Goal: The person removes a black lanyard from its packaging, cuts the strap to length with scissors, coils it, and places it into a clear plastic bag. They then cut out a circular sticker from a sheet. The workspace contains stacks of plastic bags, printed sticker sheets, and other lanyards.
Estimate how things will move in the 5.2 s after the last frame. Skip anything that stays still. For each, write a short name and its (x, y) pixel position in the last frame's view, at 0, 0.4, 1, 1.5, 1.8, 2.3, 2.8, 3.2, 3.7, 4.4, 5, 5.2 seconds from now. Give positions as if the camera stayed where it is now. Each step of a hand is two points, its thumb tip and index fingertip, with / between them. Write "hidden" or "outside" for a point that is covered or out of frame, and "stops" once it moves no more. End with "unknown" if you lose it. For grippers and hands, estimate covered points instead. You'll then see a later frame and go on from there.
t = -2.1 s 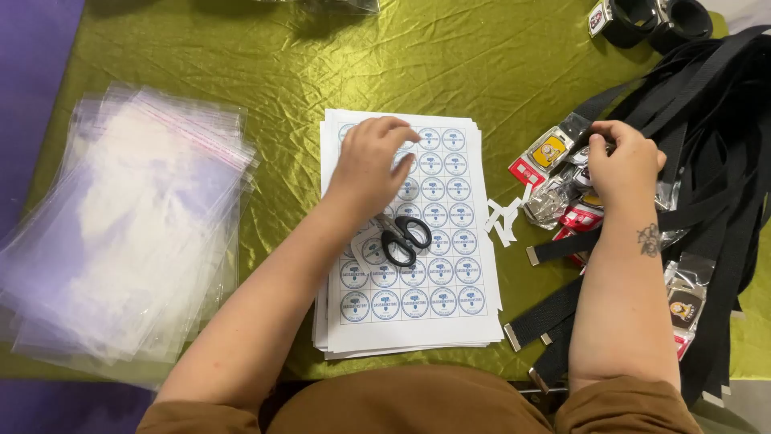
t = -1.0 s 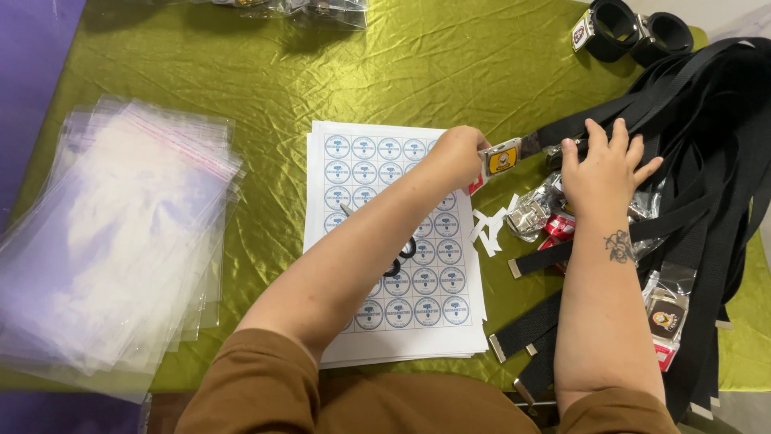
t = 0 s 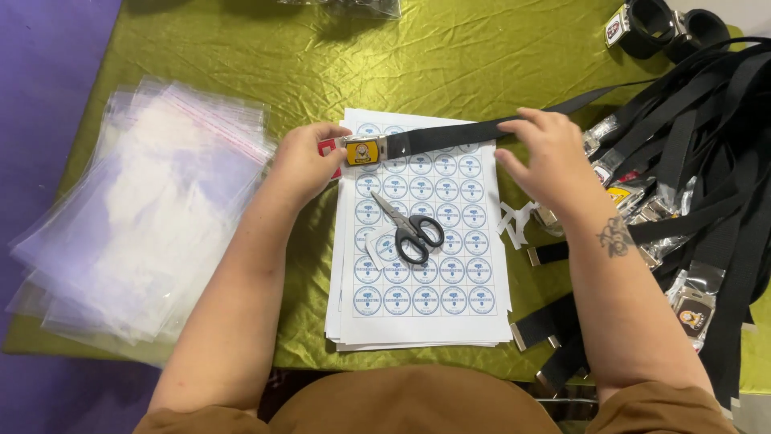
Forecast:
black strap with yellow buckle: (464, 134) (487, 123) (480, 138) (479, 138) (479, 139) (489, 146) stops
left hand: (342, 154)/(349, 136) (356, 147)/(355, 126) (356, 132)/(358, 132) (344, 123)/(355, 131) (330, 115)/(343, 120) (350, 125)/(350, 131) (345, 124)/(349, 136) (345, 124)/(349, 136) (346, 124)/(349, 135) (338, 121)/(349, 134) stops
right hand: (500, 154)/(500, 131) (404, 146)/(402, 119) (414, 139)/(422, 158) (418, 137)/(420, 145) (405, 148)/(401, 126) (409, 146)/(411, 142) (416, 149)/(409, 139) (425, 150)/(409, 134) (423, 150)/(408, 135) (420, 149)/(408, 136) (417, 148)/(406, 136) (407, 154)/(405, 137)

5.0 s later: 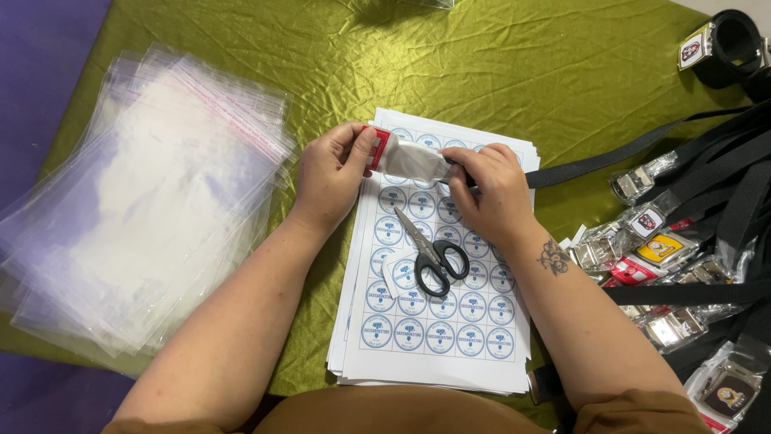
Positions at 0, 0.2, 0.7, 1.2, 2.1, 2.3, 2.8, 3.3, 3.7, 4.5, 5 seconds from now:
black strap with yellow buckle: (540, 178) (541, 178) (537, 177) (535, 175) (540, 185) (539, 186) (542, 187) (453, 168) (445, 227) (450, 163) (453, 174)
left hand: (371, 128)/(381, 140) (371, 127)/(381, 139) (384, 131)/(397, 136) (381, 144)/(377, 107) (429, 196)/(447, 168) (431, 203)/(452, 175) (438, 206)/(434, 190) (345, 107)/(341, 108) (409, 164)/(423, 162) (374, 123)/(388, 137) (416, 161)/(409, 153)
right hand: (453, 166)/(443, 151) (441, 171)/(442, 151) (466, 160)/(468, 153) (440, 175)/(456, 150) (433, 187)/(448, 197) (433, 194)/(447, 203) (446, 188)/(467, 212) (483, 149)/(489, 182) (458, 196)/(469, 204) (491, 146)/(489, 173) (485, 149)/(488, 173)

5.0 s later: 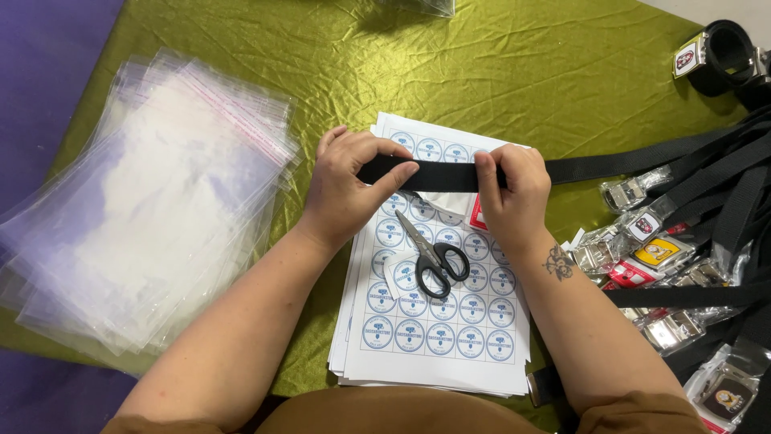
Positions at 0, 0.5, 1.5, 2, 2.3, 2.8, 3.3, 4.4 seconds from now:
black strap with yellow buckle: (452, 177) (453, 174) (457, 162) (459, 184) (447, 195) (459, 162) (445, 185) (442, 155)
left hand: (416, 164)/(409, 156) (391, 140)/(385, 143) (398, 153)/(393, 138) (395, 167)/(402, 134) (435, 213)/(436, 180) (388, 142)/(390, 148) (419, 172)/(413, 168) (385, 131)/(383, 125)
right hand: (483, 152)/(486, 176) (493, 150)/(493, 177) (524, 137)/(515, 175) (488, 154)/(494, 167) (455, 170)/(472, 186) (503, 142)/(505, 166) (458, 172)/(471, 186) (466, 169)/(483, 167)

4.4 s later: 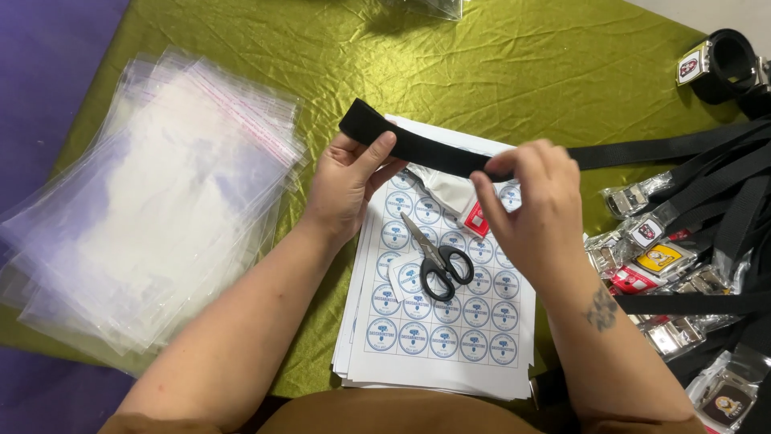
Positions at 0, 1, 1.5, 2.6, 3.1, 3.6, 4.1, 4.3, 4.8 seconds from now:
black strap with yellow buckle: (452, 159) (439, 177) (438, 183) (445, 209) (448, 216) (445, 205) (443, 191) stops
black-handled scissors: (434, 258) (486, 176) (468, 184) (512, 162) (489, 169) (497, 162) (479, 197) stops
left hand: (394, 134)/(393, 127) (413, 159)/(412, 149) (416, 163)/(414, 154) (440, 192)/(439, 181) (448, 197)/(445, 192) (439, 178)/(434, 179) (426, 174)/(430, 167) stops
right hand: (475, 173)/(492, 172) (496, 214)/(511, 176) (485, 213)/(499, 185) (468, 200)/(480, 181) (456, 208)/(458, 196) (459, 189)/(470, 176) (498, 237)/(517, 207) (495, 234)/(516, 206) (501, 237)/(518, 205)

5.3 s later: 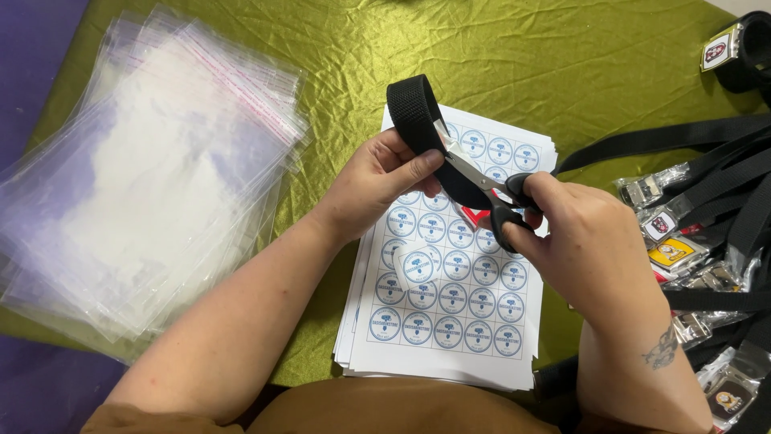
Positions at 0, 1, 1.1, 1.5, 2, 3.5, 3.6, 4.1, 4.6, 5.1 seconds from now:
black strap with yellow buckle: (457, 186) (446, 154) (446, 156) (447, 163) (455, 161) (447, 154) (447, 156) (446, 162) stops
black-handled scissors: (490, 188) (490, 183) (490, 183) (490, 185) (553, 148) (501, 172) (498, 173) (497, 177) (569, 142) (517, 156)
left hand: (439, 161)/(446, 153) (437, 156)/(440, 142) (436, 158)/(441, 141) (436, 157)/(441, 143) (416, 130)/(419, 125) (431, 148)/(431, 133) (436, 153)/(437, 137) (434, 154)/(438, 134) (416, 132)/(418, 122) (410, 126)/(411, 124)
right hand: (517, 226)/(537, 215) (505, 222)/(530, 198) (507, 223)/(531, 202) (512, 224)/(532, 205) (557, 175)/(570, 164) (510, 212)/(538, 187) (514, 216)/(535, 192) (520, 207)/(539, 201) (545, 156)/(583, 156) (499, 182)/(532, 163)

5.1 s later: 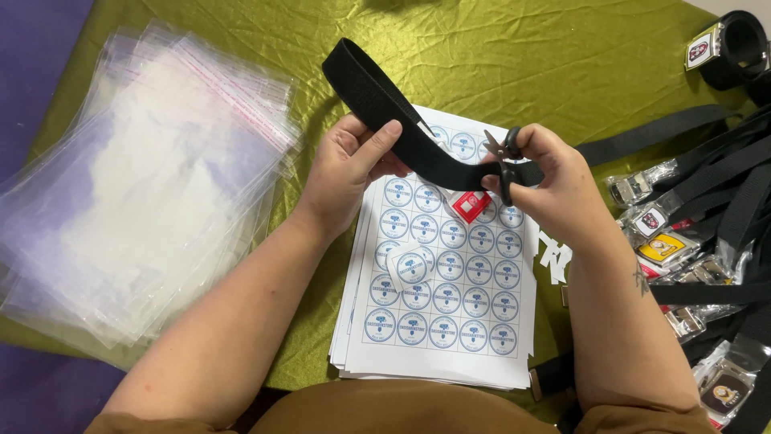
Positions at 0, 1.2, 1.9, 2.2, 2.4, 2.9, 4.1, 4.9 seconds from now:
black strap with yellow buckle: (436, 165) (410, 122) (407, 140) (403, 135) (383, 137) (373, 126) (374, 133) (375, 134)
black-handled scissors: (504, 157) (573, 137) (547, 156) (563, 152) (541, 163) (559, 143) (571, 111) (578, 108)
left hand: (398, 129)/(399, 127) (348, 92)/(355, 101) (394, 126)/(412, 144) (382, 114)/(402, 135) (439, 179)/(440, 193) (415, 141)/(429, 162) (416, 152)/(428, 171) (419, 154)/(431, 171)
right hand: (487, 182)/(518, 162) (532, 167)/(553, 146) (503, 189)/(523, 163) (517, 183)/(536, 159) (497, 189)/(518, 166) (513, 176)/(529, 152) (611, 108)/(522, 132) (621, 109)/(532, 130)

